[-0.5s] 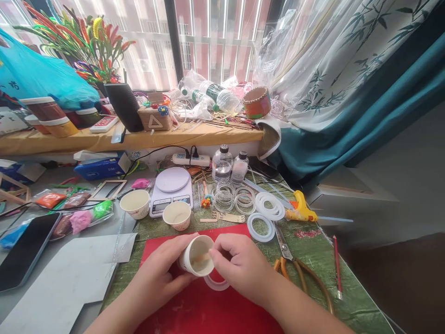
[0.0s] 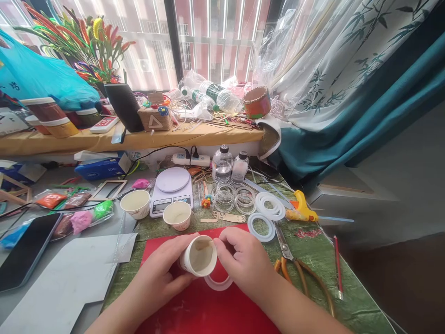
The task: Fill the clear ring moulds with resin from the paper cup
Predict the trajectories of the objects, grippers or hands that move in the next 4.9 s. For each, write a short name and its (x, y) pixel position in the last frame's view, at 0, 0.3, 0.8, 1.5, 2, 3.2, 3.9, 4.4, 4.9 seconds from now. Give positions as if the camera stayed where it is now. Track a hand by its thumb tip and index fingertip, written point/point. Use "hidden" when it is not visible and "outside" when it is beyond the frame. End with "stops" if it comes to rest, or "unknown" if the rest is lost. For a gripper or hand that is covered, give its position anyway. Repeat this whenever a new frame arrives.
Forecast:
wooden stirring stick: (207, 245) (206, 251) (207, 250) (209, 240) (210, 245) (211, 237) (212, 237) (208, 256) (206, 252)
right hand: (214, 246)/(226, 261) (212, 248)/(223, 262) (212, 249)/(225, 261) (222, 231)/(230, 247) (216, 245)/(229, 257) (226, 227)/(235, 243) (227, 231)/(233, 248) (211, 253)/(227, 267) (209, 256)/(227, 269)

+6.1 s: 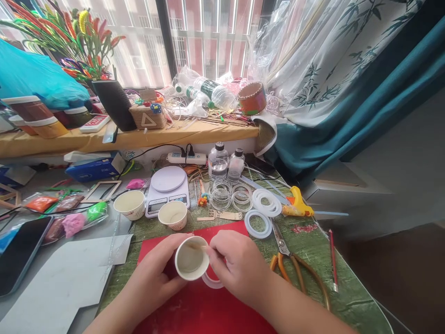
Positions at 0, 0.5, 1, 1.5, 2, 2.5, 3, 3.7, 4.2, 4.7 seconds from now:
white paper cup: (192, 258) (193, 258) (193, 258) (193, 259) (193, 257) (187, 252) (187, 250) (185, 247) (186, 249) (184, 251)
wooden stirring stick: (201, 247) (200, 256) (202, 246) (197, 261) (204, 247) (206, 244) (205, 242) (210, 233) (209, 243) (210, 242)
left hand: (188, 265)/(195, 243) (189, 266)/(195, 242) (188, 268)/(197, 243) (190, 268)/(197, 243) (190, 267)/(195, 240) (189, 266)/(191, 238) (189, 263)/(190, 236) (187, 257)/(188, 232) (186, 260)/(188, 235) (184, 262)/(184, 236)
right hand: (208, 252)/(223, 267) (210, 250)/(224, 264) (211, 249)/(225, 265) (208, 254)/(220, 268) (217, 243)/(225, 261) (219, 239)/(227, 254) (213, 235)/(226, 250) (223, 222)/(234, 235) (223, 232)/(231, 246) (221, 231)/(232, 242)

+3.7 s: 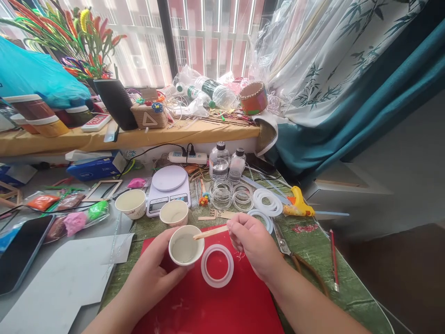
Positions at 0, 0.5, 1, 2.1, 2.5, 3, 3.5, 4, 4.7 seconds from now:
white paper cup: (186, 246) (187, 248) (186, 250) (175, 243) (179, 245) (181, 248) (184, 248) (183, 251) (182, 261)
wooden stirring stick: (211, 232) (210, 241) (211, 240) (215, 253) stops
left hand: (189, 256)/(190, 231) (187, 258)/(189, 233) (185, 261)/(186, 235) (181, 253)/(175, 230) (181, 255)/(180, 229) (181, 258)/(181, 231) (182, 260)/(183, 233) (180, 261)/(185, 235) (174, 276)/(184, 244)
right hand: (225, 221)/(235, 234) (225, 231)/(233, 245) (223, 230)/(233, 241) (228, 243)/(238, 246) (226, 246)/(235, 248) (222, 248)/(233, 250) (219, 252)/(232, 254) (220, 251)/(237, 253) (219, 250)/(237, 251)

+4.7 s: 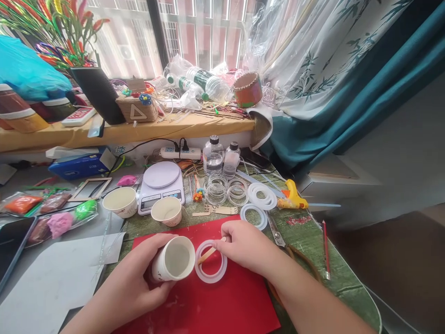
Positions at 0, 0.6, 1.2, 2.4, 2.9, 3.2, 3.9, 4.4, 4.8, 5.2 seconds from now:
left hand: (167, 275)/(177, 242) (166, 275)/(180, 243) (167, 275)/(181, 245) (171, 275)/(183, 244) stops

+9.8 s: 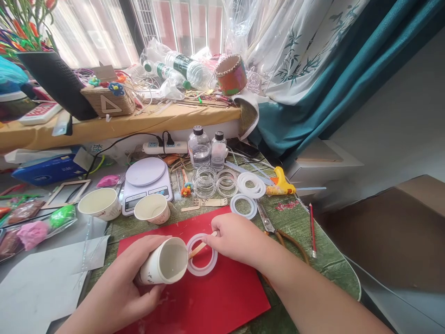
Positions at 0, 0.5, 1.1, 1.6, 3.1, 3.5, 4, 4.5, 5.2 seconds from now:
white paper cup: (166, 262) (165, 264) (165, 266) (165, 266) (165, 269) stops
left hand: (159, 276)/(171, 244) (158, 279)/(171, 245) (155, 283)/(172, 250) (158, 280)/(171, 249) (155, 285)/(173, 252) (155, 287)/(173, 251) stops

